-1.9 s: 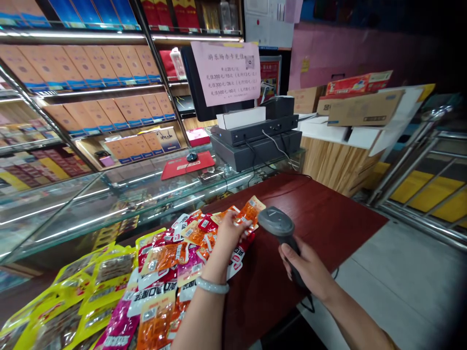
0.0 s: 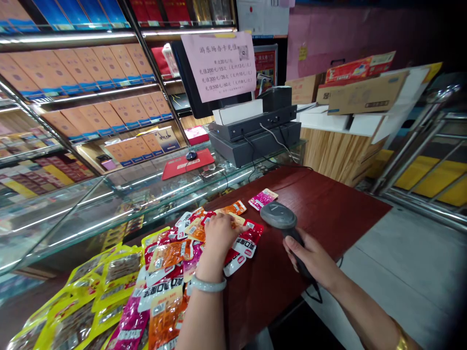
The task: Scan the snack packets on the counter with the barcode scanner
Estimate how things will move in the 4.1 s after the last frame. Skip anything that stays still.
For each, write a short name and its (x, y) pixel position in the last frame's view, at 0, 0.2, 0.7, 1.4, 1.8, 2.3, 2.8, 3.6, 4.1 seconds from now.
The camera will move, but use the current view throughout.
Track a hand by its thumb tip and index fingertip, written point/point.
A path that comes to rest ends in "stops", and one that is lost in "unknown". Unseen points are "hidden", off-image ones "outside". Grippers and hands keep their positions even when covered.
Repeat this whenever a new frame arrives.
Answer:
gray barcode scanner: (283, 224) (284, 224) (287, 224) (283, 227) (281, 228) (280, 228) (282, 228) (281, 230) (272, 239)
red snack packet: (249, 238) (249, 238) (253, 221) (259, 213) stops
orange snack packet: hidden hidden hidden (238, 227) (235, 225) (246, 212) (272, 206) stops
orange snack packet: (233, 209) (233, 209) (233, 209) (233, 209) (233, 209) (234, 210) (234, 210) (243, 218) (239, 208)
left hand: (245, 224)/(235, 218) (250, 232)/(237, 217) (253, 226)/(242, 219) (239, 215)/(235, 204) (240, 230)/(224, 223) (247, 223)/(236, 215) (255, 217)/(248, 202) (239, 220)/(234, 221) (229, 207)/(233, 212)
right hand: (286, 237)/(287, 246) (287, 238)/(288, 246) (290, 238)/(291, 246) (286, 240)/(288, 248) (284, 242)/(286, 249) (284, 242)/(286, 251) (285, 241)/(287, 250) (284, 244)/(287, 251) (277, 256)/(274, 253)

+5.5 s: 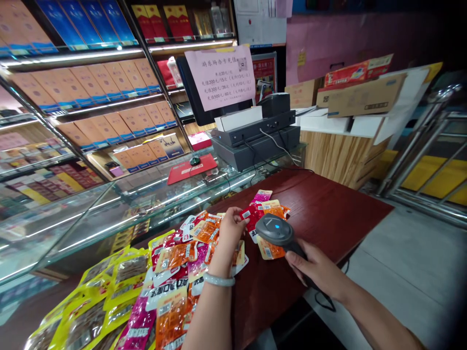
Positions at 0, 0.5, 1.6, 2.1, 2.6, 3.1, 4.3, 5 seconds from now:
gray barcode scanner: (279, 237) (284, 233) (290, 244) (279, 259) (278, 261) (278, 264) (281, 266) (275, 270)
red snack packet: (252, 215) (246, 211) (286, 210) (286, 210) (286, 210) (286, 210) hidden hidden
orange snack packet: (238, 254) (238, 254) (238, 254) (239, 253) (263, 239) stops
red snack packet: hidden hidden hidden hidden (237, 257) (239, 278) (285, 208) (285, 208)
red snack packet: hidden hidden hidden hidden hidden (230, 252) (233, 261) (242, 272)
left hand: (251, 218)/(242, 212) (243, 210)/(234, 205) (236, 250)/(230, 235) (229, 254)/(223, 244) (245, 254)/(234, 237) (236, 299)/(235, 270) (258, 289)/(245, 254) (241, 285)/(230, 280)
right hand: (285, 250)/(291, 260) (290, 247)/(296, 257) (297, 260)/(301, 267) (286, 278)/(290, 283) unknown

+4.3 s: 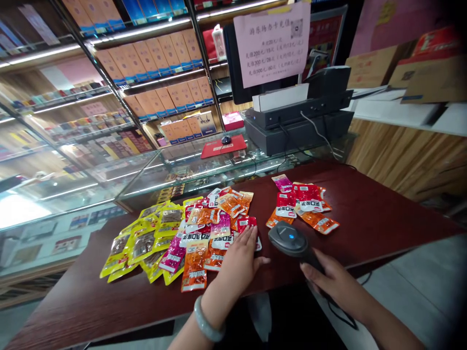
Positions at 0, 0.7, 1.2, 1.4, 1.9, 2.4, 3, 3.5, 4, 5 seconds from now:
gray barcode scanner: (293, 246) (286, 248) (289, 242) (291, 240) (287, 239) (284, 230) (291, 228) (285, 228) (289, 226) (296, 217)
red snack packet: (248, 230) (255, 241) (288, 204) (288, 204) (288, 204) (288, 204) (288, 204) (288, 204) hidden hidden
orange snack packet: (231, 204) (231, 204) (231, 204) (231, 204) (229, 202) (252, 197) (285, 189) (285, 189) hidden hidden
orange snack packet: hidden hidden hidden (241, 200) (241, 200) (241, 200) (241, 200) (243, 194) (280, 189) (286, 188)
orange snack packet: hidden hidden hidden hidden hidden hidden hidden hidden (241, 200) (264, 202)
left hand: (266, 259)/(259, 229) (251, 251)/(242, 245) (258, 202)/(249, 193) (234, 202)/(221, 197) (225, 198)/(224, 202) unknown

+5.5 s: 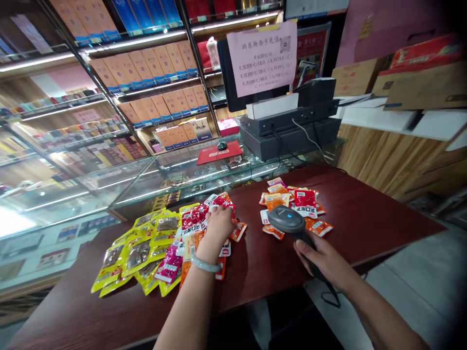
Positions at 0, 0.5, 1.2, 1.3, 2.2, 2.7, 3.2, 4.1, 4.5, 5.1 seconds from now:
gray barcode scanner: (290, 227) (288, 230) (284, 235) (283, 237) (277, 244) (283, 235) (267, 245) (264, 230) (268, 231) (267, 234)
orange snack packet: (238, 230) (241, 210) (257, 199) (270, 202) stops
magenta snack packet: (220, 225) (220, 225) hidden hidden (243, 217) (260, 202) (281, 197) stops
red snack packet: hidden hidden hidden hidden hidden hidden hidden (238, 226) (253, 211) (278, 221)
left hand: (242, 223)/(237, 213) (243, 213)/(237, 207) (257, 193)/(256, 190) (261, 192)/(259, 186) (242, 210)/(235, 203) (259, 195)/(253, 189) (212, 247)/(204, 241) (231, 232)/(225, 228) (245, 218)/(240, 209) (224, 214)/(217, 207)

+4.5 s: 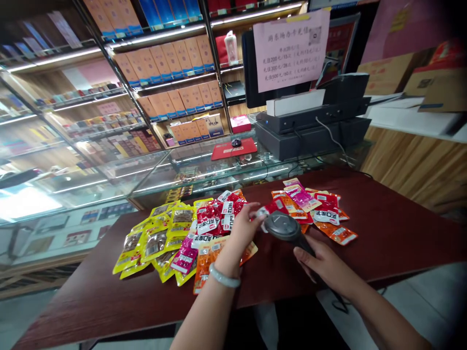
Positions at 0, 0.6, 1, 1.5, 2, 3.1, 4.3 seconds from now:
gray barcode scanner: (286, 232) (285, 235) (280, 224) (283, 226) (286, 233) (289, 221) (294, 221)
red snack packet: (270, 210) (297, 222) hidden hidden hidden hidden hidden
red snack packet: hidden (234, 199) (244, 203) (251, 210) (258, 217) hidden hidden
red snack packet: hidden hidden hidden hidden (232, 201) (262, 215) hidden
orange snack packet: (248, 251) (248, 251) (248, 251) (248, 251) (248, 251) (248, 251) (272, 204)
left hand: (260, 217)/(255, 207) (236, 211)/(229, 203) (240, 212)/(235, 204) (256, 218)/(253, 204) (243, 219)/(241, 214) (261, 200)/(258, 194) (266, 206)/(264, 196)
right hand: (291, 247)/(286, 246) (290, 251)/(289, 252) (284, 236)/(287, 243) (286, 238)/(287, 244) (290, 247)/(288, 248) (292, 234)/(293, 240) (297, 235)/(297, 240)

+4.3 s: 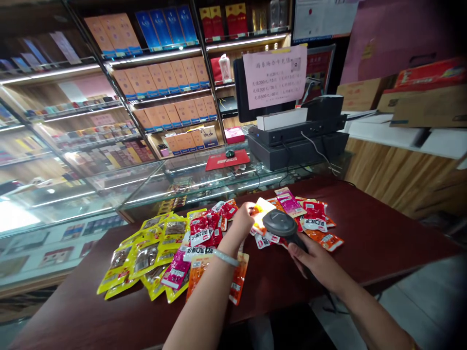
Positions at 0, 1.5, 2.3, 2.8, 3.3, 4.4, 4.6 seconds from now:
gray barcode scanner: (284, 229) (285, 230) (271, 229) (273, 229) (274, 231) (269, 238) (262, 239)
orange snack packet: (262, 213) (281, 211) stops
red snack packet: hidden (217, 208) (237, 213) (252, 217) stops
orange snack packet: hidden hidden hidden hidden (236, 207) (268, 207) (268, 207)
left hand: (259, 215)/(256, 206) (243, 211)/(235, 201) unknown
right hand: (287, 243)/(287, 248) (289, 243)/(289, 247) (276, 241)/(275, 242) (276, 242)/(274, 241) (277, 243)/(275, 243) (273, 252)/(275, 256) (265, 252)/(265, 253)

